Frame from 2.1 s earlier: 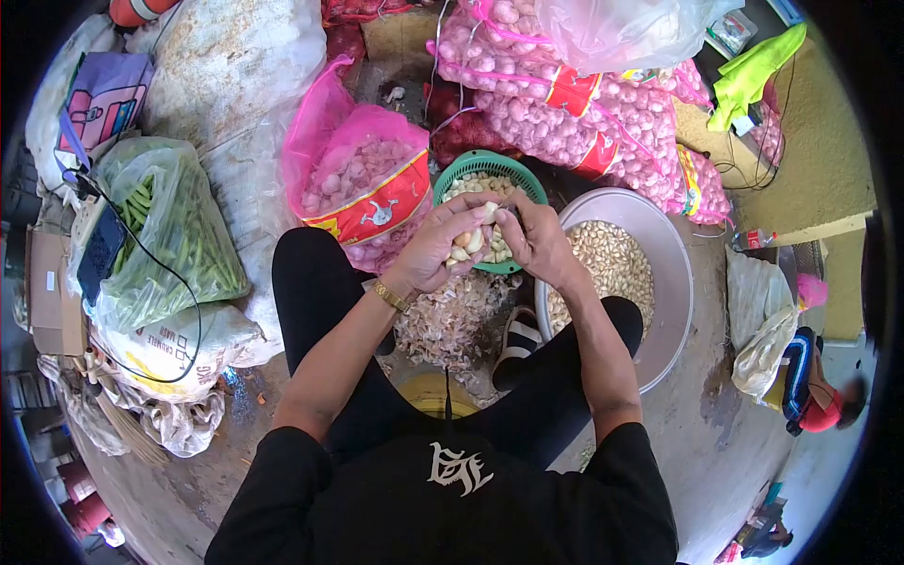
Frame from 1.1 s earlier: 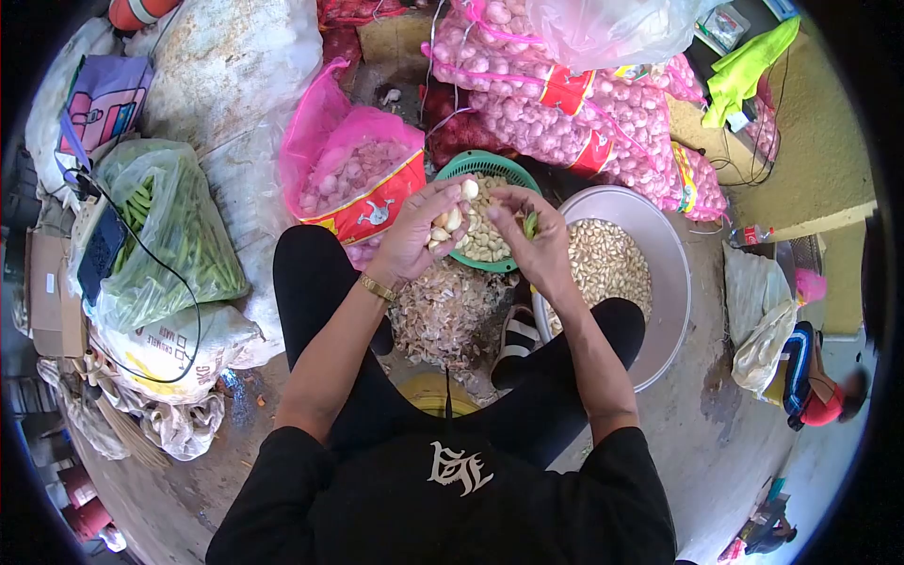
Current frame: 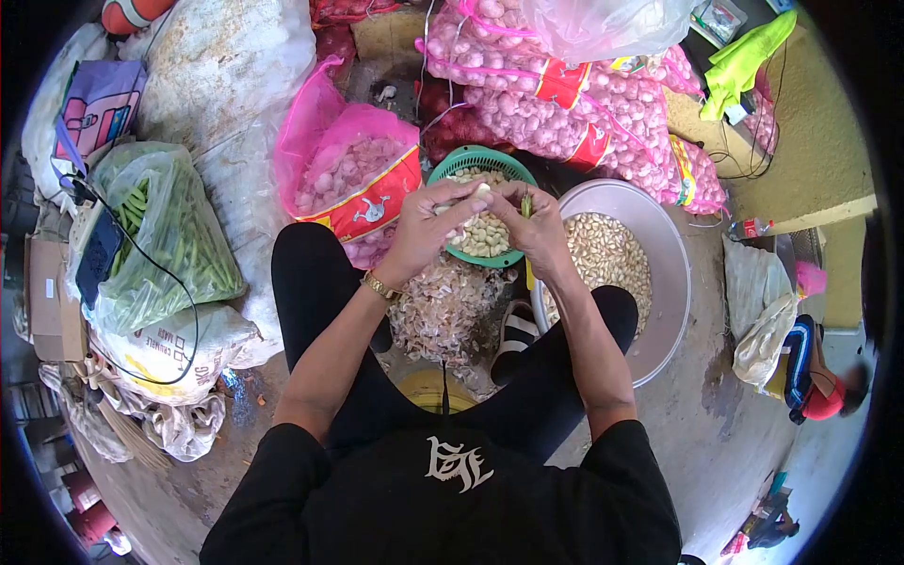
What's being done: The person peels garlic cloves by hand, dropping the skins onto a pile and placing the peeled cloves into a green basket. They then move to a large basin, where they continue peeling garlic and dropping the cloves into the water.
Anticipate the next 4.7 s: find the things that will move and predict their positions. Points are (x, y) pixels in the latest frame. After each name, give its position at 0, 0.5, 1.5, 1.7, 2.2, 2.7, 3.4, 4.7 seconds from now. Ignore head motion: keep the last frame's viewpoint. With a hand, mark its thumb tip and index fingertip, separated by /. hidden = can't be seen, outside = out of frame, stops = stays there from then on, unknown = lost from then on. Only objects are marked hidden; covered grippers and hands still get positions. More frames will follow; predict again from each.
handful of garlic cloves: (451, 218) (433, 208) (439, 211) (441, 214) (439, 212) (431, 216) (419, 207) (438, 221)
small yellow-handled knife: (527, 229) (521, 230) (524, 225) (526, 223) (518, 216) (512, 216) (515, 240) (473, 236)
left hand: (476, 204)/(484, 184) (461, 193)/(470, 188) (464, 204)/(472, 195) (465, 205)/(473, 198) (466, 198)/(474, 196) (455, 202)/(459, 201) (443, 201)/(446, 195) (431, 183)/(452, 192)
right hand: (489, 197)/(490, 203) (481, 197)/(475, 197) (486, 192)/(477, 192) (487, 197)/(479, 196) (479, 201)/(482, 197) (476, 205)/(476, 196) (483, 197)/(478, 184) (451, 246)/(450, 216)

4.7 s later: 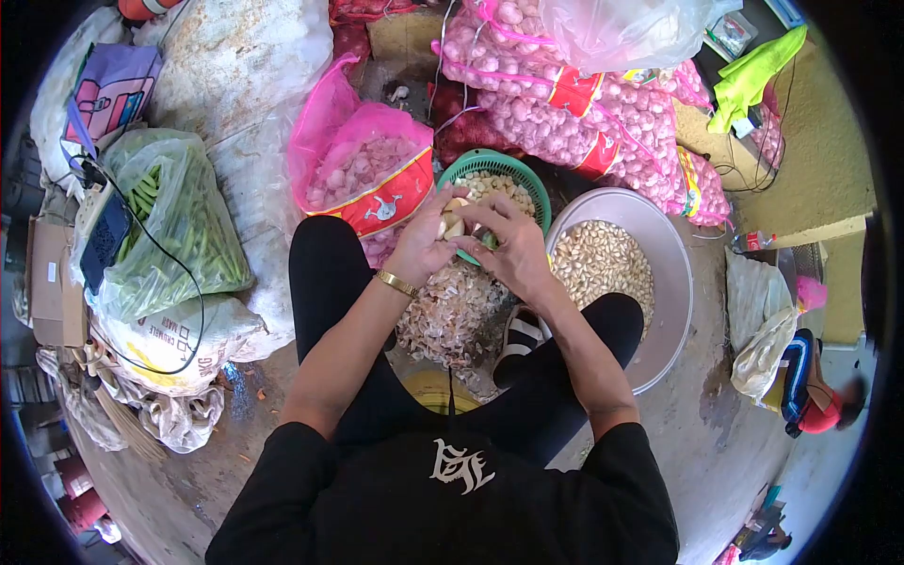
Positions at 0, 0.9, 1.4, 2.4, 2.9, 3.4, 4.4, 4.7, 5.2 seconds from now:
handful of garlic cloves: (452, 222) (457, 226) (450, 223) (466, 256) (465, 256) (464, 240) (469, 236) stops
small yellow-handled knife: (487, 237) (523, 218) (522, 212) (531, 235) (525, 238) (534, 237) (545, 239) stops
left hand: (446, 184)/(467, 193) (462, 194)/(475, 201) (458, 187)/(473, 189) (490, 228)/(491, 249) (488, 230)/(488, 252) (481, 211)/(487, 224) (480, 198)/(495, 200) (488, 209)/(500, 202) (479, 201)/(489, 202)
right hand: (465, 246)/(467, 217) (485, 210)/(499, 191) (499, 201)/(504, 192) (502, 261)/(505, 244) (504, 255)/(500, 237) (509, 251)/(511, 241) (509, 206)/(503, 203) (512, 200)/(505, 204) (512, 197)/(504, 195)

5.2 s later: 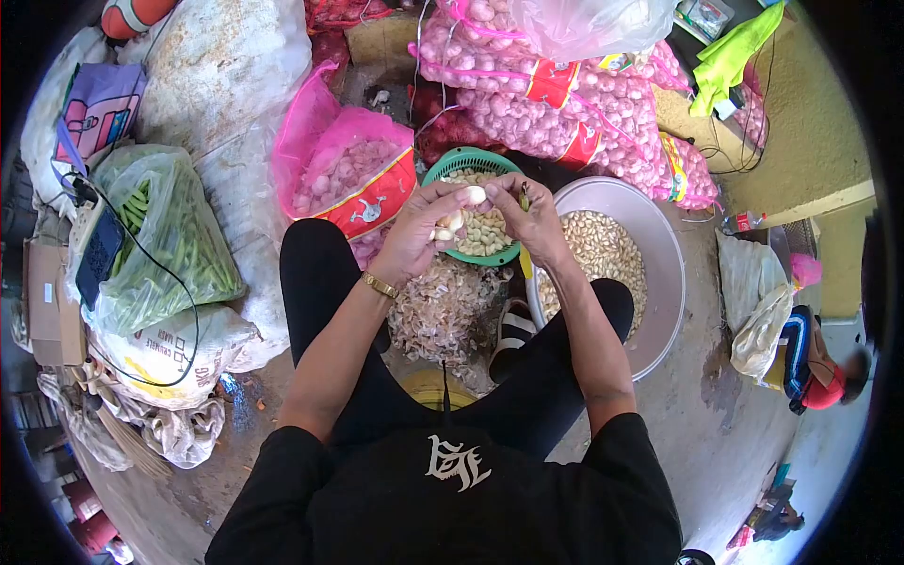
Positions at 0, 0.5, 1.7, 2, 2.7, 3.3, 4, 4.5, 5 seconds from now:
handful of garlic cloves: (448, 225) (449, 224) (454, 228) (448, 224) (450, 219) (447, 216) (450, 219) (454, 220) (418, 195)
small yellow-handled knife: (524, 226) (525, 224) (527, 226) (516, 238) (510, 229) (513, 237) (512, 241) (517, 244) (506, 234)
left hand: (457, 194)/(468, 195) (459, 189)/(477, 189) (457, 192)/(468, 201) (455, 194)/(464, 191) (465, 192)/(467, 185) (451, 187)/(463, 184) (461, 188)/(471, 183) (458, 188)/(471, 193) (416, 163)/(439, 161)
right hand: (489, 187)/(482, 187) (487, 193)/(482, 187) (489, 190)/(488, 194) (475, 194)/(473, 195) (479, 190)/(475, 192) (486, 182)/(478, 187) (486, 187)/(483, 198) (494, 184)/(492, 200) (474, 246)/(483, 244)

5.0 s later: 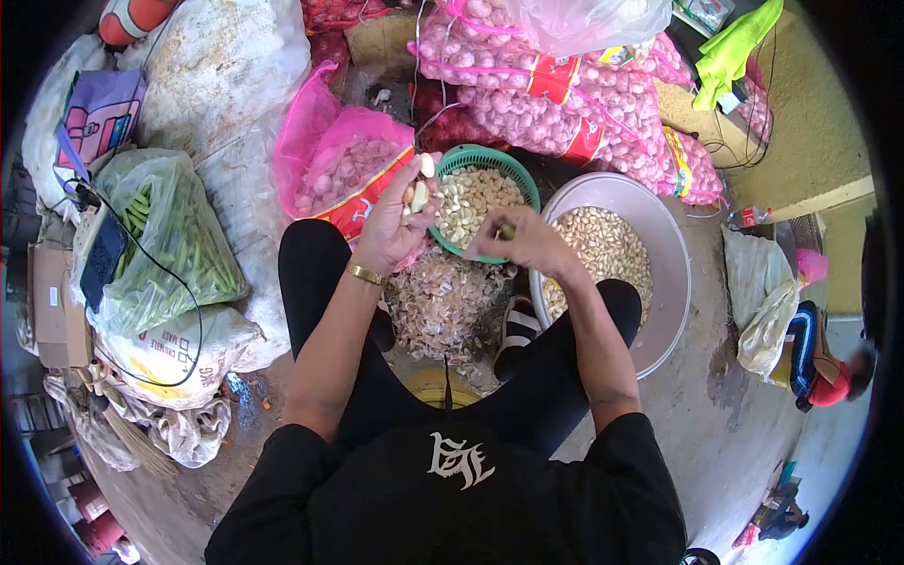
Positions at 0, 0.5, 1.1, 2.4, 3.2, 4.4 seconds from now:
handful of garlic cloves: (417, 194) (419, 203) (435, 222) (435, 205) (443, 208) (446, 206)
small yellow-handled knife: (506, 232) (494, 230) (514, 212) (491, 204) (500, 202) (511, 202)
left hand: (413, 161)/(437, 159) (418, 166)/(438, 174) (449, 191)/(457, 204) (435, 176)/(448, 175) (444, 185)/(450, 185) (452, 186)/(459, 183)
right hand: (474, 244)/(483, 242) (460, 239)/(455, 222) (491, 200)/(489, 201) (458, 203)/(468, 195) (471, 195)/(472, 194) (481, 191)/(482, 197)

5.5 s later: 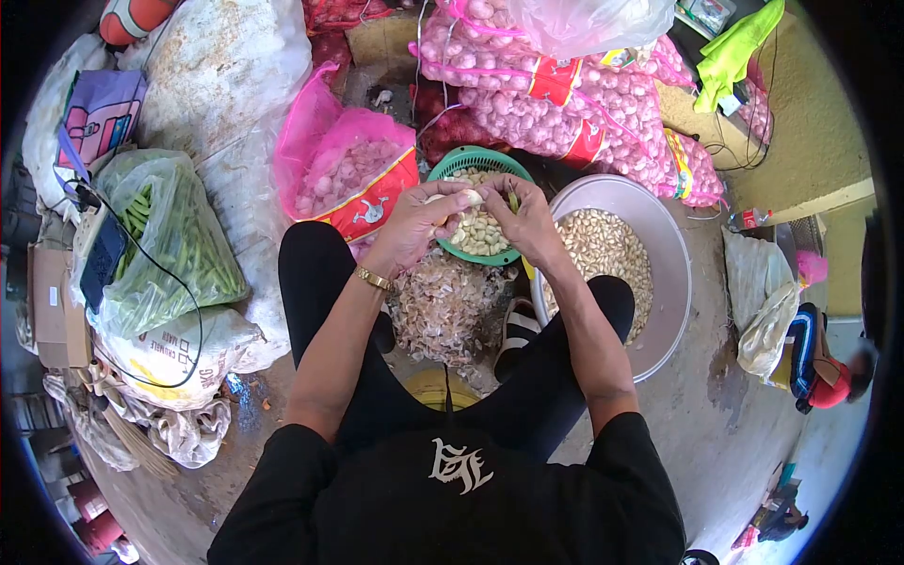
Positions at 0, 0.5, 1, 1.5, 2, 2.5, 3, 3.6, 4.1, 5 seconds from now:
left hand: (463, 194)/(470, 191) (464, 190)/(471, 185) (475, 199)/(478, 188) (464, 196)/(474, 181) (467, 203)/(468, 187) (471, 198)/(472, 194) (451, 177)/(466, 185) (447, 177)/(457, 179) (446, 177)/(451, 178) (437, 157)/(445, 164)
right hand: (480, 193)/(479, 194) (492, 186)/(492, 189) (483, 196)/(481, 199) (506, 176)/(501, 181) (473, 197)/(481, 185) (485, 186)/(484, 189) (493, 179)/(489, 187) (475, 194)/(474, 186) (470, 206)/(471, 207) (485, 238)/(489, 229)

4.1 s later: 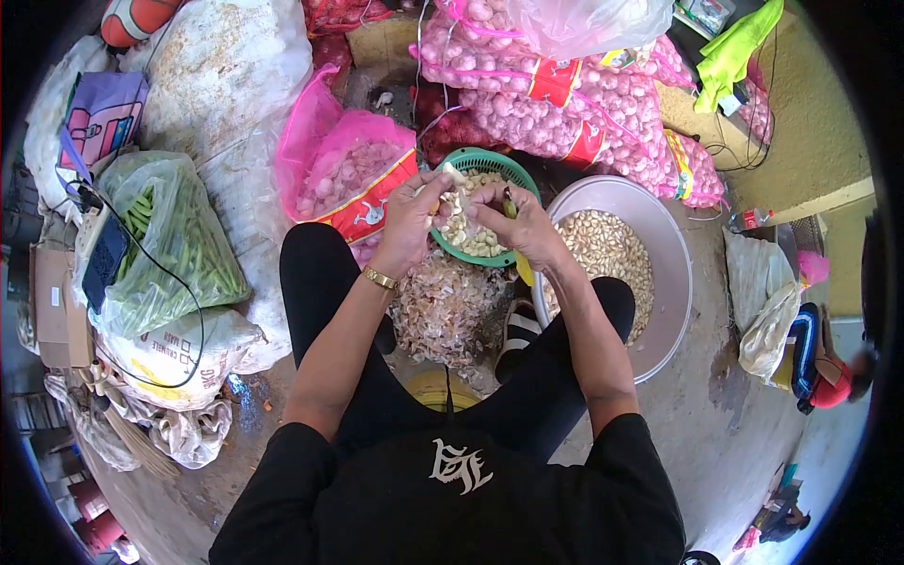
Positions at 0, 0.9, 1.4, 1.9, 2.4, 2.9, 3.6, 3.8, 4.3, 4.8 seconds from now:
handful of garlic cloves: (435, 209) (432, 195) (458, 218) (446, 189) (442, 177) stops
small yellow-handled knife: (516, 233) (507, 234) (483, 235) (476, 227) (471, 221) (474, 244) (469, 248) (466, 237) (484, 271) (492, 254)
left hand: (445, 179)/(450, 179) (437, 159)/(444, 166) (458, 176)/(470, 192) (439, 156)/(454, 167) (438, 149)/(452, 157) stops
right hand: (469, 208)/(470, 208) (485, 240)/(488, 230) (476, 241)/(481, 235) (456, 227)/(465, 222) (461, 220)/(463, 219) (463, 242)/(471, 243) (456, 247)/(465, 250) (454, 239)/(469, 243) (470, 229)/(470, 242) (455, 241)/(453, 232)

